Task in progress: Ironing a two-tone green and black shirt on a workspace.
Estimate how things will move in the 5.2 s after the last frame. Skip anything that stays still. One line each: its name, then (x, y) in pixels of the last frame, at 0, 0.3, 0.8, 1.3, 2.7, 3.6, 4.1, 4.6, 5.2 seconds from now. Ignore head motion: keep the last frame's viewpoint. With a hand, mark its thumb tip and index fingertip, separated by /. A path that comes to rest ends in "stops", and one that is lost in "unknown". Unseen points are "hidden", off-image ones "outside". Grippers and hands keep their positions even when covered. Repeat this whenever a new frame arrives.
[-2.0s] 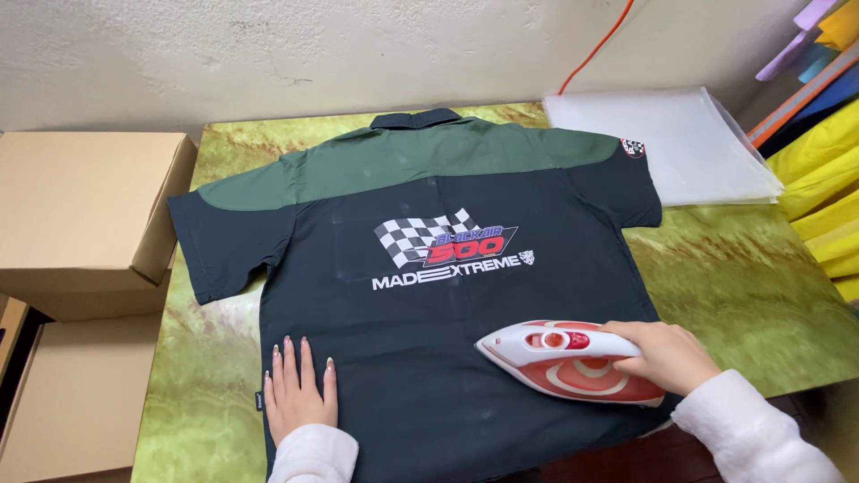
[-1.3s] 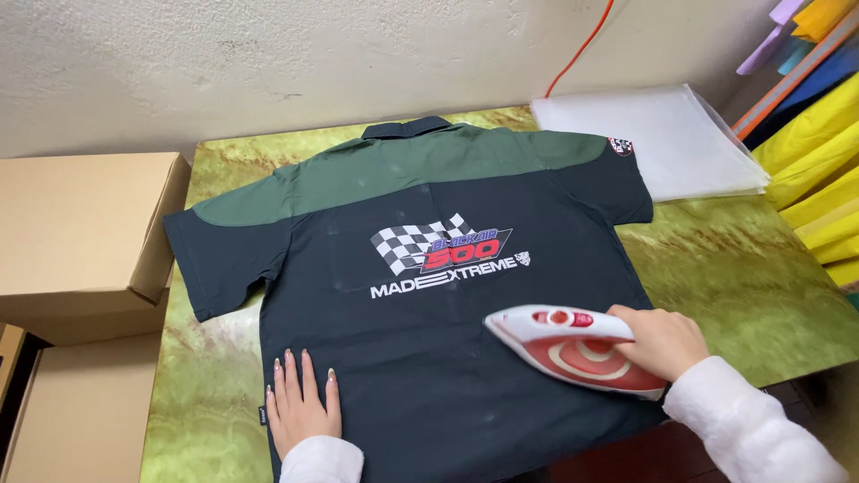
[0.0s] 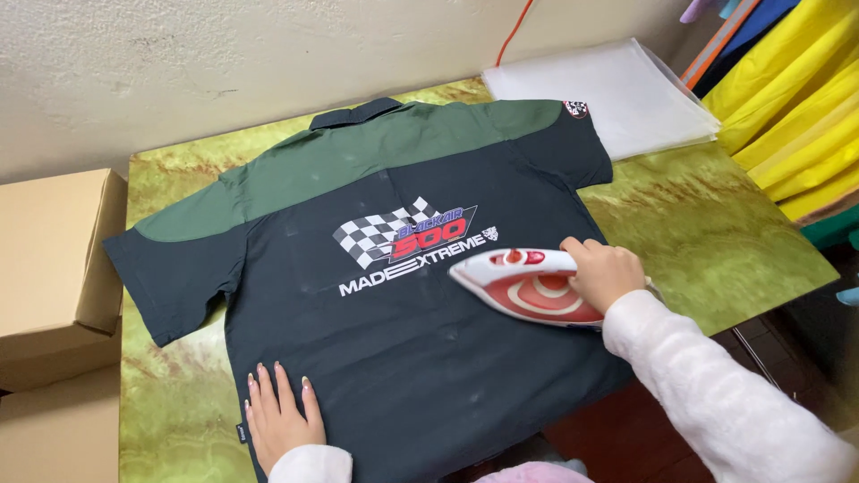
red and white steam iron: (540, 286) (532, 291) (535, 305) (504, 306) (455, 347) (405, 355) (353, 378) (282, 409) (424, 339)
left hand: (305, 388)/(275, 368) (305, 384)/(277, 368) (425, 312)/(412, 284) (438, 304)/(424, 278) (353, 367)/(320, 344) (425, 339)/(373, 329) (362, 367)/(329, 351) (270, 406)/(240, 397) (420, 330)/(371, 320)
right hand: (573, 268)/(570, 253) (571, 277)/(554, 261) (570, 297)/(571, 280) (510, 306)/(517, 290) (462, 353)/(465, 347) (447, 325)/(439, 297) (443, 333)/(439, 304) (443, 330)/(441, 301) (445, 324)/(427, 355)

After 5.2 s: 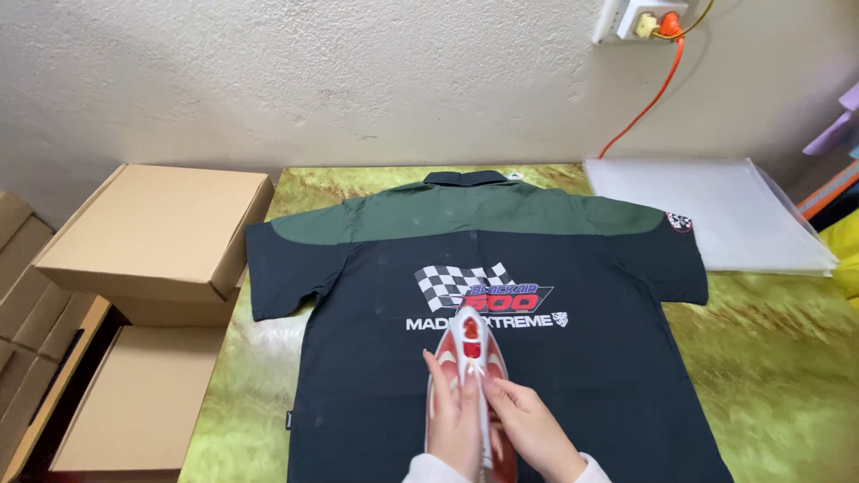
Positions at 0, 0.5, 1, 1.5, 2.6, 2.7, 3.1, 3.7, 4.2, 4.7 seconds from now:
red and white steam iron: (471, 386) (549, 370) (539, 392) (643, 404) (605, 392) (601, 395) (606, 382) (592, 385) (594, 373) (605, 377)
left hand: (470, 376)/(428, 355) (522, 368)/(527, 350) (483, 389)/(472, 352) (485, 393)/(468, 353) (477, 392)/(463, 355) (477, 392)/(461, 355) (466, 381)/(439, 350) (469, 391)/(463, 357) (469, 393)/(457, 357) (463, 391)/(448, 357)
right hand: (494, 377)/(470, 402) (554, 375)/(541, 375) (545, 401)/(540, 406) (657, 389)/(650, 403) (635, 403)/(618, 363) (643, 400)/(631, 376) (646, 385)/(645, 367) (637, 386)/(631, 367) (632, 376)/(634, 359) (652, 372)/(648, 357)

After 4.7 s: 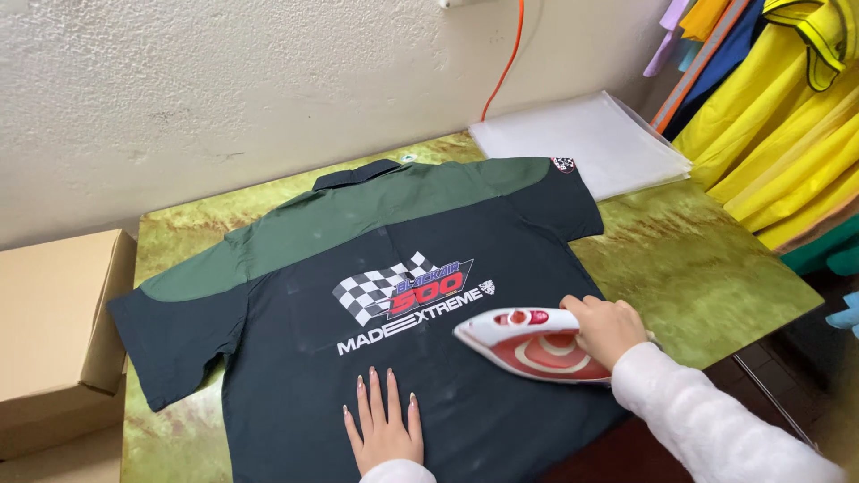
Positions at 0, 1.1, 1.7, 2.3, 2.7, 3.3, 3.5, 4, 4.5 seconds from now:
red and white steam iron: (540, 343) (539, 351) (518, 328) (489, 313) (481, 304) (482, 306) (490, 301) (503, 292) (513, 294)
left hand: (413, 405)/(388, 376) (359, 409)/(339, 387) stops
right hand: (576, 326)/(570, 313) (568, 318)/(560, 305) (550, 313)/(555, 301) (519, 303)/(524, 290) (510, 297)/(518, 286) (494, 306)/(503, 305) (482, 281)/(493, 300) (500, 270)/(502, 283) (515, 262)/(516, 273)

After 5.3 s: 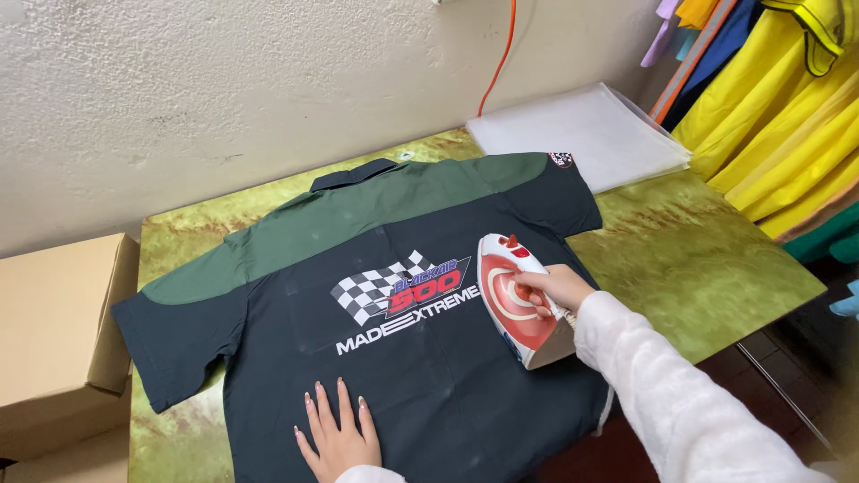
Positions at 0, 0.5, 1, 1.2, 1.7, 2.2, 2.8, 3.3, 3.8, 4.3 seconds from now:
red and white steam iron: (519, 299) (521, 304) (528, 299) (525, 300) (529, 325) (517, 341) (501, 389) (499, 369) (523, 395) (594, 343)
left hand: (364, 406)/(338, 385) (361, 406)/(337, 387) (361, 405)/(336, 388) (365, 404)/(339, 385) (407, 414)/(380, 381) (401, 418)/(376, 387) (391, 414)/(369, 383) (391, 404)/(366, 375) stops
right hand: (519, 276)/(526, 293) (520, 284)/(531, 301) (525, 273)/(526, 292) (524, 276)/(530, 293) (528, 305)/(537, 321) (516, 321)/(520, 337) (506, 392)/(509, 402) (497, 351)/(499, 366) (534, 396)/(535, 402) (601, 322)/(604, 341)

